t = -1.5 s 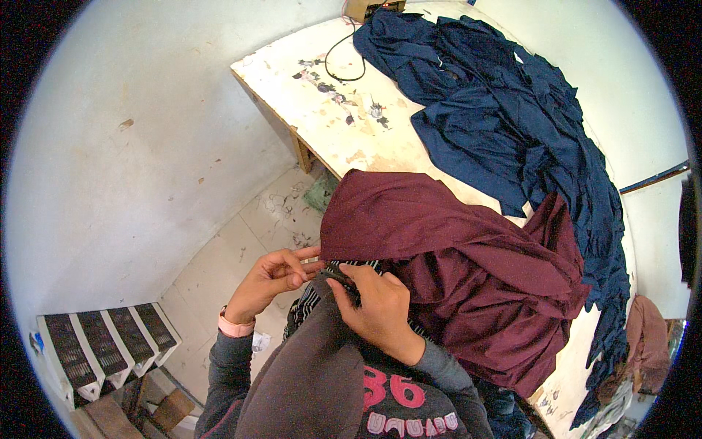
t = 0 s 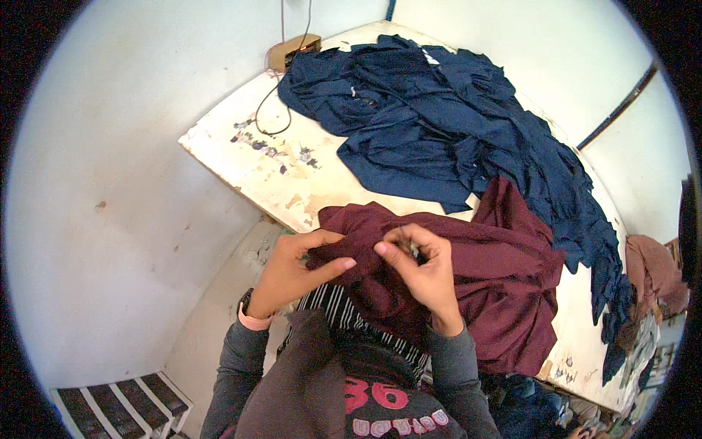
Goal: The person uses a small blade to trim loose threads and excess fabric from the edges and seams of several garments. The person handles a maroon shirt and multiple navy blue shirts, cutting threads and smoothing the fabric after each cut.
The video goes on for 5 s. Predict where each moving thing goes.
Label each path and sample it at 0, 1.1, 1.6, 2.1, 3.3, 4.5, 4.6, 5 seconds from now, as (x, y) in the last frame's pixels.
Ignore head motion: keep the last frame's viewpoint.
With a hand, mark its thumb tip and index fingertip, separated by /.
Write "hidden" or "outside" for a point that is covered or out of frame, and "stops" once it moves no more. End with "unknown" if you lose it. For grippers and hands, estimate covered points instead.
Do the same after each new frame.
maroon shirt: (461, 274) (437, 261) (446, 254) (423, 214) (394, 194) (402, 204) stops
small thread snips: (415, 251) (534, 267) (610, 242) (488, 176) (468, 279) (403, 293) (403, 294) (418, 294)
left hand: (349, 263)/(345, 244) (321, 186)/(341, 174) (304, 185)/(327, 172) (271, 190)/(290, 176) (302, 223)/(303, 221) (361, 285)/(361, 288) (361, 286)/(361, 288) (321, 255)/(326, 252)
right hand: (374, 249)/(382, 246) (513, 263)/(543, 244) (597, 230)/(602, 227) (485, 176)/(486, 167) (456, 276)/(459, 274) (391, 297)/(404, 290) (390, 298)/(403, 292) (405, 296)/(421, 285)

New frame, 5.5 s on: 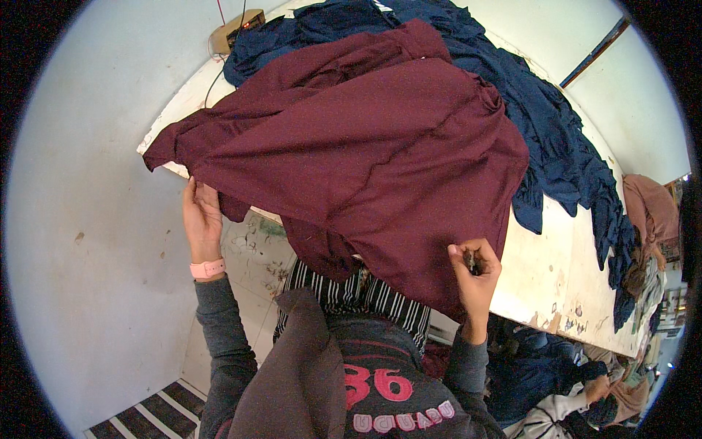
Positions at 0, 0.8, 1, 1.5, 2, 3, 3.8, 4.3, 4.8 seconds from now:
maroon shirt: (367, 159) (375, 159) (381, 176) (421, 238) (439, 355) stops
small thread snips: (472, 261) (417, 295) (445, 361) (477, 289) (456, 214) (388, 68) (417, 154) (454, 185) (497, 227)
navy blue shirt: hidden hidden hidden hidden hidden (356, 32) (362, 142) (382, 186) outside
left hand: (189, 181)/(195, 173) (258, 172)/(203, 150) (319, 195)/(301, 151) (392, 350)/(420, 311) (368, 256)/(383, 218) (344, 204)/(342, 191) (297, 225)/(257, 199) (288, 313)/(314, 276) unknown
right hand: (449, 247)/(459, 254) (424, 302)/(409, 291) (438, 351)/(420, 339) (478, 298)/(467, 268) (494, 344)/(501, 339) (376, 68)/(380, 61) (425, 167)/(418, 139) (462, 345)/(446, 327) unknown

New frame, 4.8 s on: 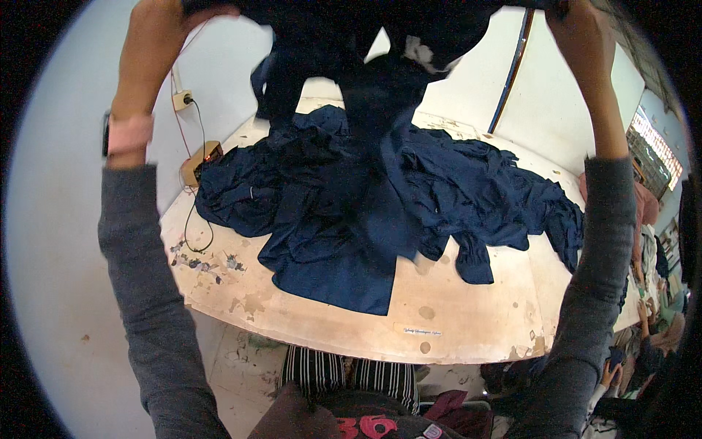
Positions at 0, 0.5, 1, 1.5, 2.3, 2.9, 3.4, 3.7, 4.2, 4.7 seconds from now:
small thread snips: (435, 297) (485, 322) (408, 296) (416, 298) (410, 352) (403, 357) (383, 306) (394, 301) hidden hidden
navy blue shirt: (356, 77) (337, 259) (330, 253) (333, 255) (321, 264) (325, 268) (325, 260) stops
left hand: (219, 2)/outside (232, 329)/(232, 317) (305, 307)/(302, 277) (332, 333)/(307, 292) (339, 357)/(338, 337) (313, 357)/(316, 330) (323, 325)/(314, 310) (335, 335)/(346, 326) (345, 330)/(347, 335) (352, 331)/(354, 334)
right hand: (541, 3)/outside (470, 334)/(462, 322) (398, 298)/(407, 287) (397, 298)/(402, 300) (391, 352)/(379, 345) (372, 373)/(386, 332) (362, 309)/(366, 297) (371, 305)/(377, 293) (388, 359)/(371, 344) (382, 364)/(370, 345)

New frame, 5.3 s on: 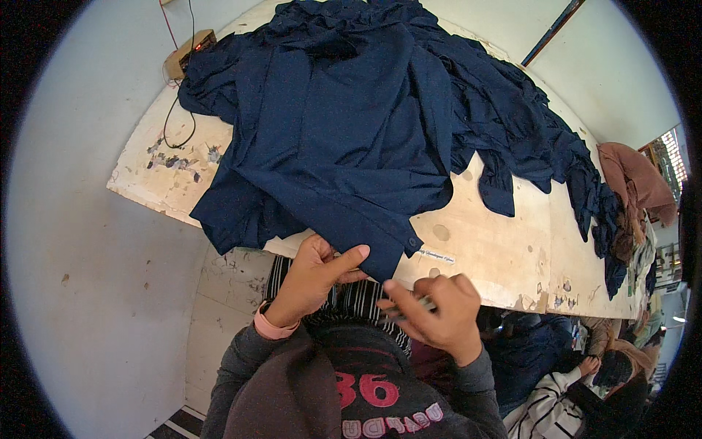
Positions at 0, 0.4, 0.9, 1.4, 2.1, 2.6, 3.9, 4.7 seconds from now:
small thread snips: (404, 306) (437, 343) (429, 264) (436, 288) (473, 258) (342, 280) (397, 293) (324, 265)
navy blue shirt: (335, 148) (338, 144) (345, 155) (338, 160) (339, 181) (338, 176) (349, 168) (342, 176)
left hand: (365, 244)/(338, 244) (346, 233)/(344, 231) (351, 246)/(345, 234) (361, 276)/(365, 249) (257, 278)/(296, 252) (315, 301)/(307, 257) (281, 190)/(264, 163) (264, 277)/(256, 280)
right hand: (395, 300)/(391, 286) (402, 319)/(410, 315) (419, 266)/(428, 257) (430, 290)/(427, 263) (459, 260)/(470, 240) (341, 290)/(343, 272) (408, 295)/(397, 284) (324, 271)/(326, 258)

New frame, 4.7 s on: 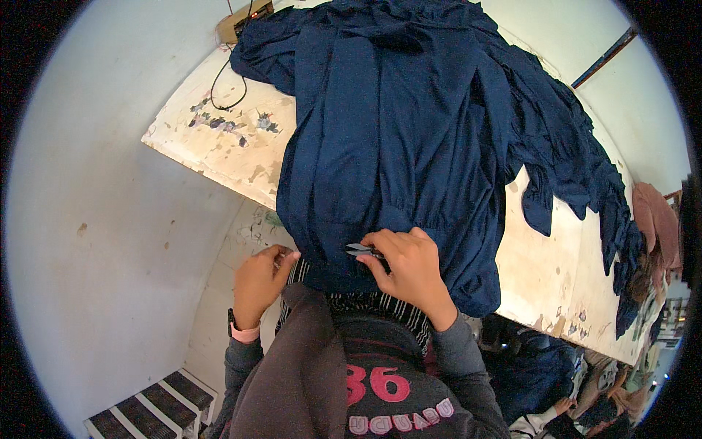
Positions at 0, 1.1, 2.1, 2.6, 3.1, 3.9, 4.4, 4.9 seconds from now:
small thread snips: (364, 251) (340, 223) (379, 290) (359, 293) (375, 260) (378, 198) (381, 303) (449, 236)
navy blue shirt: (395, 165) (394, 159) (383, 181) (386, 180) (387, 171) (396, 163) (399, 158) (405, 150)
left hand: (297, 254)/(286, 257) (335, 279)/(324, 244) (323, 279)/(336, 273) (325, 283)/(337, 275) (331, 261)/(333, 242) (342, 283)/(328, 253) (351, 161)/(337, 115) (328, 157)/(352, 153)
right hand: (363, 257)/(368, 244) (342, 230)/(352, 222) (376, 296)/(382, 282) (363, 301)/(367, 287) (364, 265)/(373, 252) (363, 203)/(376, 191) (364, 330)/(352, 308) (416, 233)/(421, 211)

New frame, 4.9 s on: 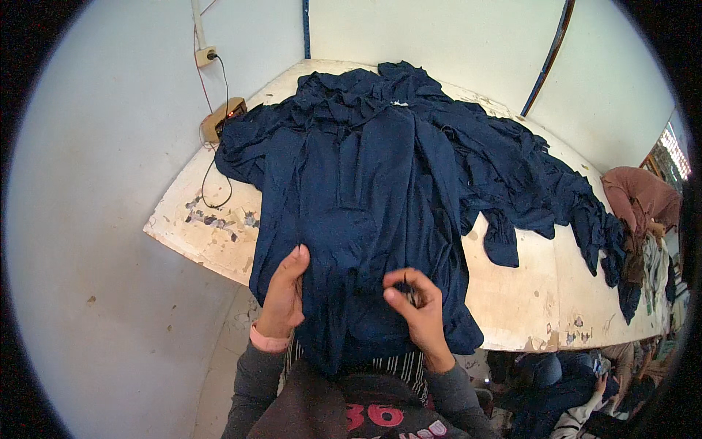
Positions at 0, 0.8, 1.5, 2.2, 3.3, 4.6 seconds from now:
small thread snips: (409, 292) (395, 275) (377, 291) (389, 308) (415, 303) (391, 323)
navy blue shirt: (362, 230) (354, 238) (355, 236) (355, 239) (358, 245) (354, 246)
left hand: (301, 247)/(320, 240) (333, 294)/(337, 291) (339, 299)/(345, 298) (335, 306)/(344, 293) (346, 330)/(335, 302) (345, 340)/(348, 334)
right hand: (380, 295)/(382, 277) (383, 279)/(391, 268) (369, 294)/(376, 284) (368, 304)/(378, 282) (383, 301)/(386, 293) (382, 327)/(389, 317)

